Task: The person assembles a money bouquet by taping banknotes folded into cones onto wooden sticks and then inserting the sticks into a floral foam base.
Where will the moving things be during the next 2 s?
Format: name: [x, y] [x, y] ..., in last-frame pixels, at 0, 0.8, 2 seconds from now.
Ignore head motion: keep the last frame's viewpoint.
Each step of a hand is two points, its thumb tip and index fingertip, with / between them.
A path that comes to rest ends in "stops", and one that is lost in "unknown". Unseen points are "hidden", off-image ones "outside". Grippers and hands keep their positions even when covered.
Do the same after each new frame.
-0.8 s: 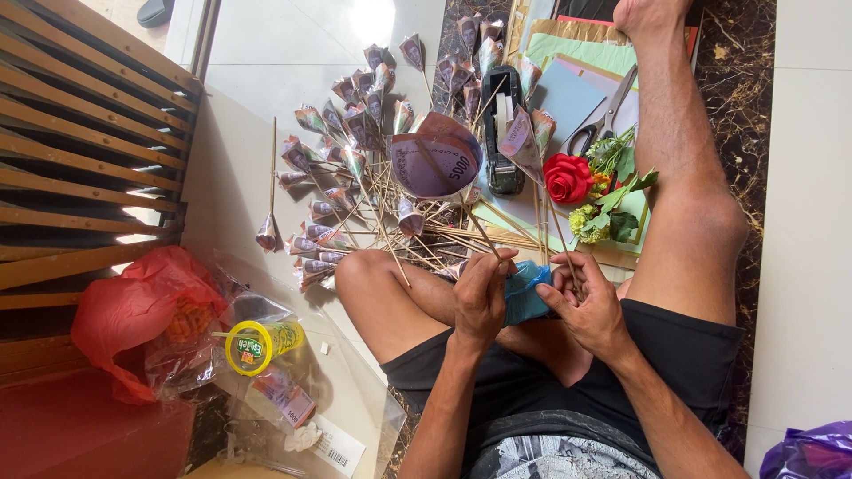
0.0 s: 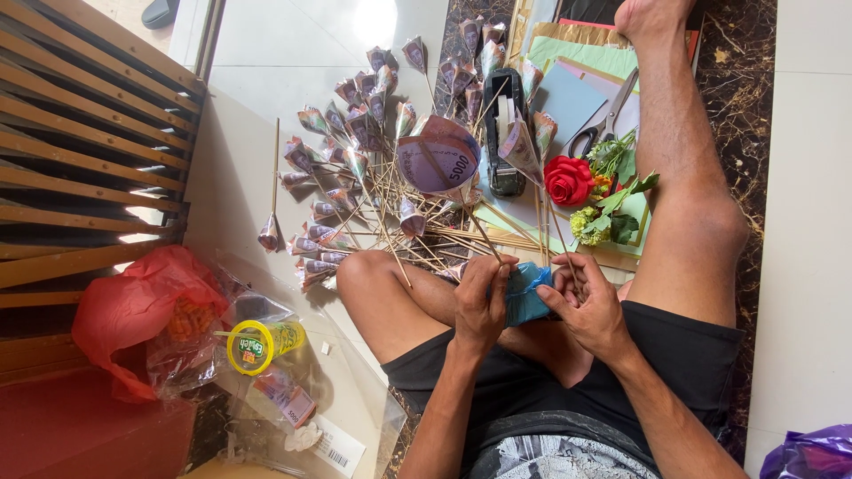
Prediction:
folded banknote cone on a stick: [523, 149] [626, 98] [612, 108]
5000 banknote cone on a stick: [437, 160] [451, 169] [474, 169]
left hand: [503, 265]/[515, 262] [510, 278]/[510, 268] [513, 279]/[515, 273]
right hand: [540, 288]/[554, 260] [609, 257]/[589, 268] [527, 260]/[531, 266]

